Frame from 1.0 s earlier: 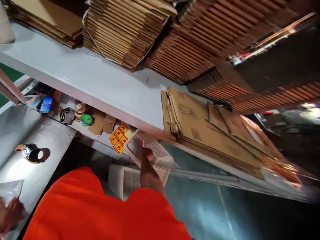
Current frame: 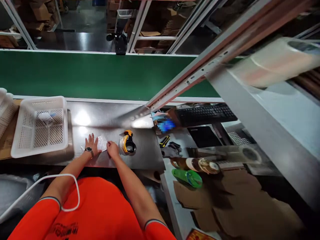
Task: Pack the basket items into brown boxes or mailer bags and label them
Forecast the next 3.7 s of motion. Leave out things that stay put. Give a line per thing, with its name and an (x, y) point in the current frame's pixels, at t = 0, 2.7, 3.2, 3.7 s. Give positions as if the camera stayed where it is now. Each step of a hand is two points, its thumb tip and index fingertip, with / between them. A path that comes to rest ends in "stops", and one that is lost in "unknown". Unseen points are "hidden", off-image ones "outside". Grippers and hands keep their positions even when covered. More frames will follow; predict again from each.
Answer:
white shipping label: (46, 118) hidden (56, 115) (110, 180)
right hand: (108, 143)/(107, 142) (99, 152)/(107, 147) (102, 139)/(100, 140) (114, 168)/(112, 174)

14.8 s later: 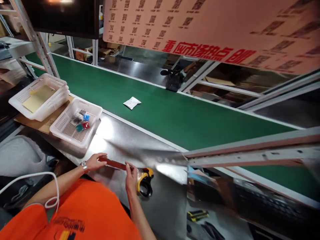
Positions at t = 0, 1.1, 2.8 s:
yellow and black tape dispenser: (145, 182) (145, 182) (118, 165)
left hand: (105, 163)/(108, 157) (109, 167)/(107, 156) (111, 147)/(109, 154)
right hand: (127, 165)/(126, 163) (118, 162)/(112, 160) (123, 167)/(120, 166)

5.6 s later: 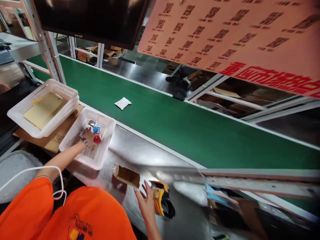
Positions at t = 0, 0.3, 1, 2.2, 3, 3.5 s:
bunch of small colourful packets: (94, 133) (94, 133) (93, 133) (130, 174) (132, 179) (130, 177)
left hand: (98, 143)/(99, 136) (91, 144)/(93, 132) unknown
right hand: (136, 187)/(142, 180) (136, 177)/(142, 170) (96, 141)/(93, 135) (129, 175)/(131, 170) (135, 177)/(134, 171) (125, 176)/(127, 171)

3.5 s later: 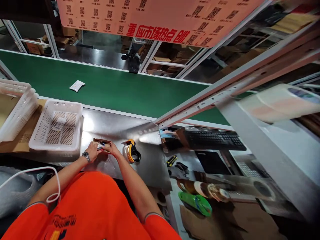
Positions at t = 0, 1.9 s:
yellow and black tape dispenser: (131, 151) (108, 153)
small brown cardboard box: (102, 147) (102, 159)
right hand: (100, 146)/(103, 143) (113, 150)/(109, 151)

